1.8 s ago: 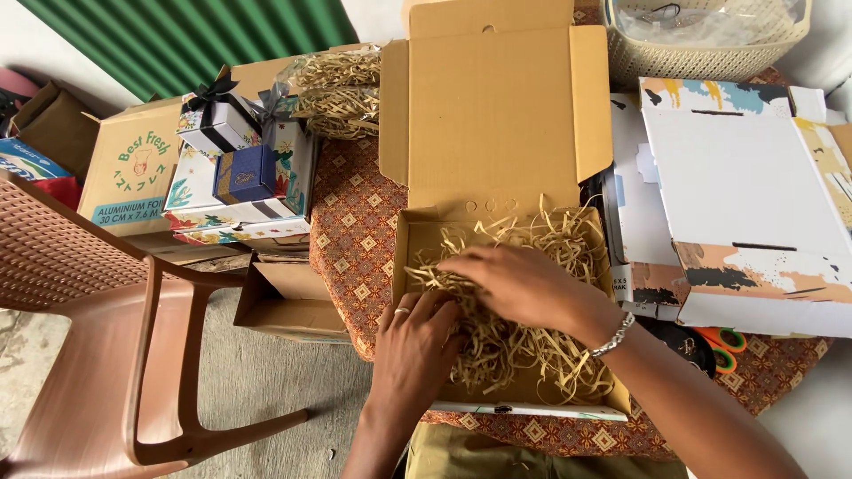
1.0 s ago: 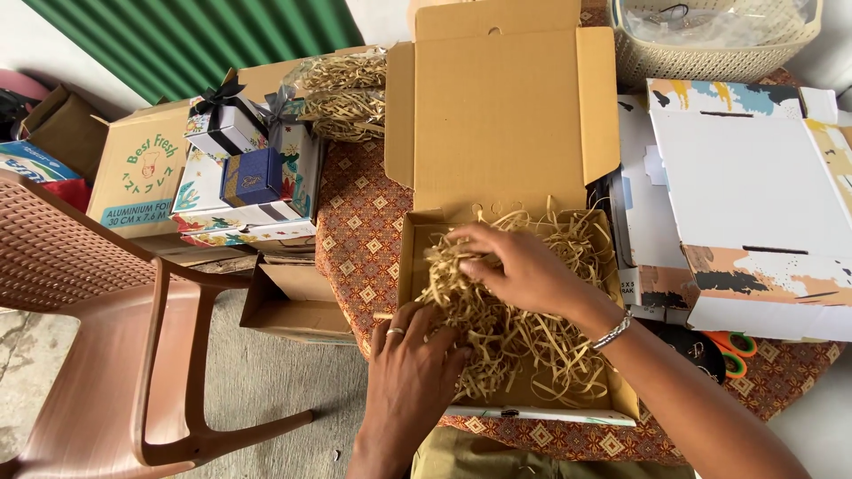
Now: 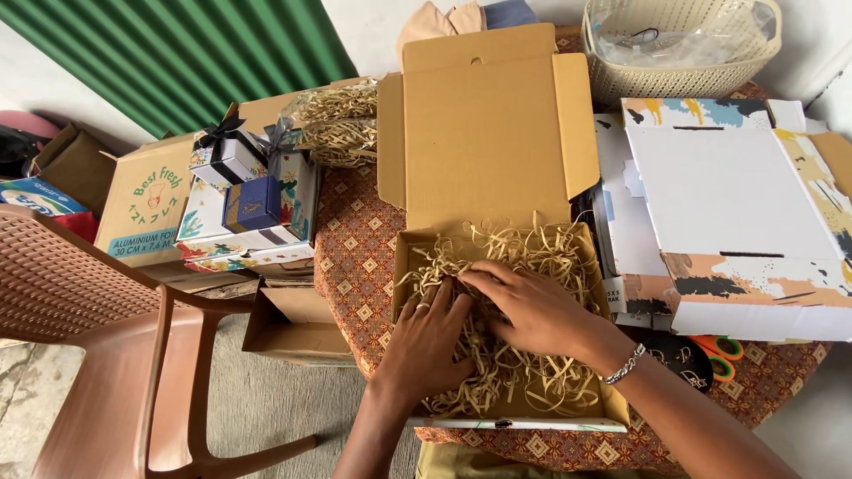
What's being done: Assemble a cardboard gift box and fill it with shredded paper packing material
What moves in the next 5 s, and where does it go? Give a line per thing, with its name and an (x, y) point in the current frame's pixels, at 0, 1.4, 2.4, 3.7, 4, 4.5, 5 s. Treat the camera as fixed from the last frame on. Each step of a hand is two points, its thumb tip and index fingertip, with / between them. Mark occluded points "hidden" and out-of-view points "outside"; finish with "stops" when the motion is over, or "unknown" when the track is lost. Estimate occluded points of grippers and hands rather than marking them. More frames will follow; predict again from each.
left hand: (469, 363)/(467, 304) (457, 330)/(463, 283) (450, 314)/(464, 281) (431, 330)/(447, 327) (438, 361)/(453, 347) (413, 336)/(435, 321) (459, 383)/(469, 364)
right hand: (500, 327)/(460, 276) (531, 328)/(501, 275) (528, 324)/(505, 274) (481, 381)/(469, 378) (480, 382)/(465, 375) (512, 399)/(496, 382) (514, 389)/(498, 374)

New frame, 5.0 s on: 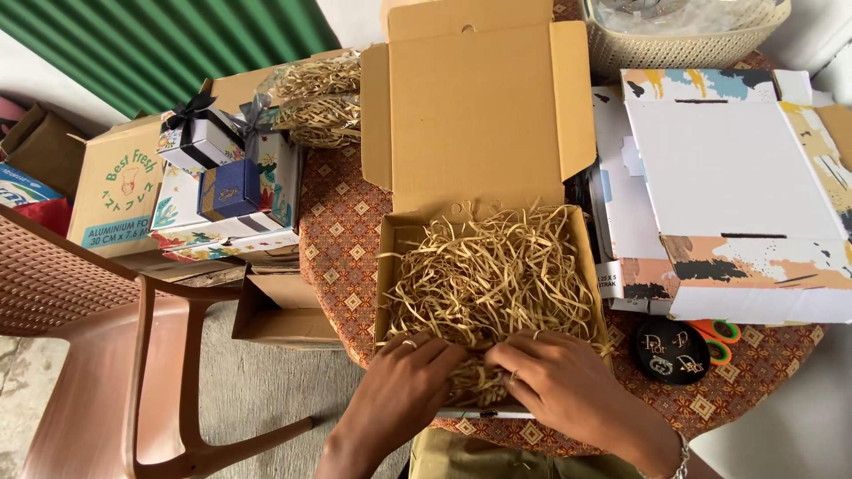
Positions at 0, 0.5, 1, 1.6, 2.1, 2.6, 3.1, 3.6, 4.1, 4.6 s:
left hand: (453, 374)/(463, 354) (497, 419)/(476, 375) (457, 382)/(455, 372) (413, 378)/(408, 380) (426, 404)/(411, 402) (432, 403)/(416, 383) (436, 392)/(427, 377) (481, 408)/(464, 397) (470, 400)/(454, 401) (464, 395)/(443, 399)
right hand: (510, 377)/(494, 362) (503, 383)/(501, 370) (529, 364)/(518, 351) (501, 365)/(479, 359) (455, 373)/(418, 358) (474, 364)/(417, 338) (464, 357)/(419, 335) (514, 363)/(486, 362) (521, 344)/(507, 330) (527, 391)/(531, 387)

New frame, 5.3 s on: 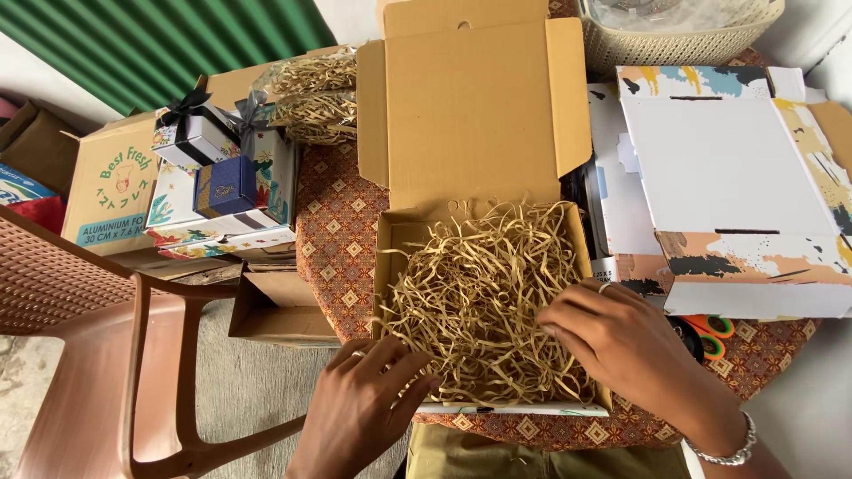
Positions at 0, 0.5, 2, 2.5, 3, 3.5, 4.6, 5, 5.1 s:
left hand: (437, 376)/(430, 362) (486, 344)/(505, 325) (467, 340)/(462, 334) (445, 321)/(437, 322) (446, 347)/(450, 294) (432, 330)/(454, 314) (466, 368)/(487, 336) (471, 374)/(478, 337) (472, 376)/(479, 338)
right hand: (550, 335)/(539, 325) (542, 333)/(517, 312) (505, 298)/(498, 292) (535, 288)/(519, 271) (539, 345)/(497, 281) (533, 308)/(517, 295) (520, 377)/(515, 373) (537, 397)/(536, 390) (542, 385)/(529, 384)

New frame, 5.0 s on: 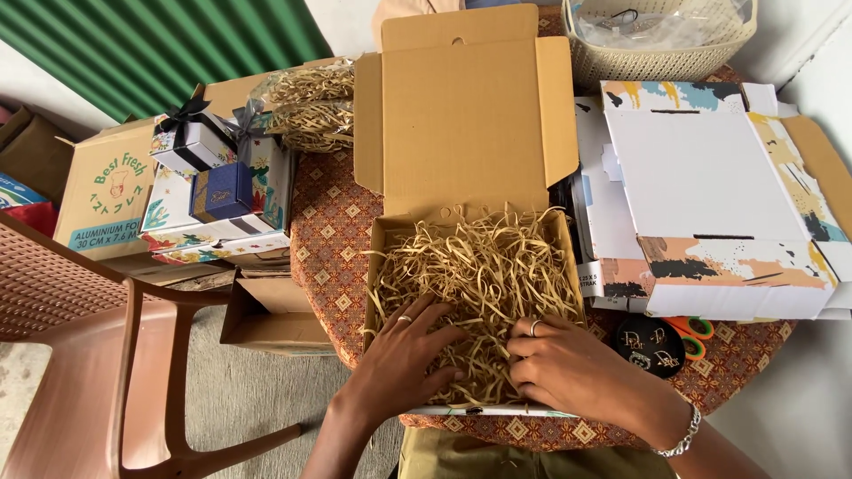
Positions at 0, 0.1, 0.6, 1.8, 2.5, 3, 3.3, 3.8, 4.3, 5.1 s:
left hand: (461, 375)/(467, 340) (461, 376)/(468, 340) (472, 369)/(484, 335) (481, 363)/(463, 271) (436, 295)/(422, 273) (447, 302)/(428, 264) (453, 299)/(433, 259) (359, 306)/(363, 287) (377, 320)/(381, 320) (452, 386)/(448, 371)
right hand: (525, 398)/(524, 392) (529, 386)/(516, 385) (524, 375)/(500, 368) (484, 343)/(482, 270) (476, 339)/(472, 265) (469, 360)/(466, 290) (470, 358)/(466, 292) (526, 371)/(512, 334) (572, 389)/(528, 381) (549, 387)/(536, 373)

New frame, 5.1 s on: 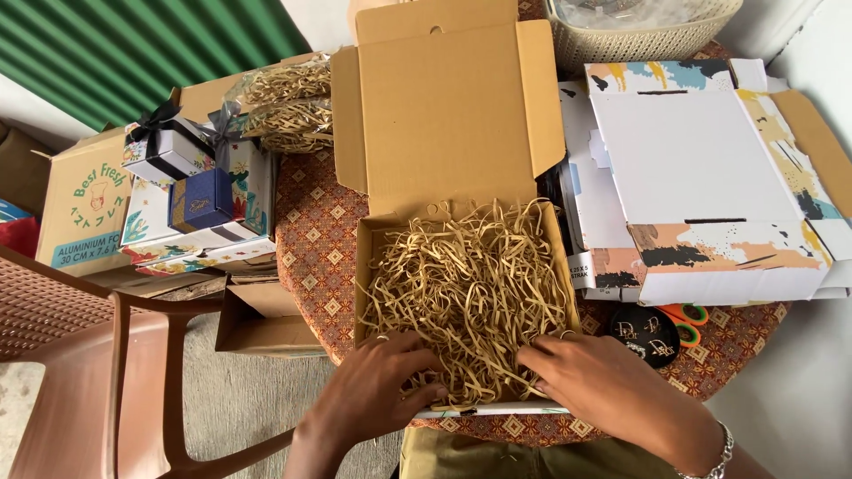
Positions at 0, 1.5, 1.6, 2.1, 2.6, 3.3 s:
left hand: (444, 388)/(439, 373) (408, 432)/(363, 334) (410, 429)/(363, 335) (422, 427)/(361, 336) (424, 426)/(363, 350) (418, 434)/(366, 362)
right hand: (543, 383)/(530, 369) (549, 134)/(571, 87) (550, 131)/(571, 89) (562, 146)/(557, 130) (555, 164)/(557, 192) (580, 149)/(577, 184)

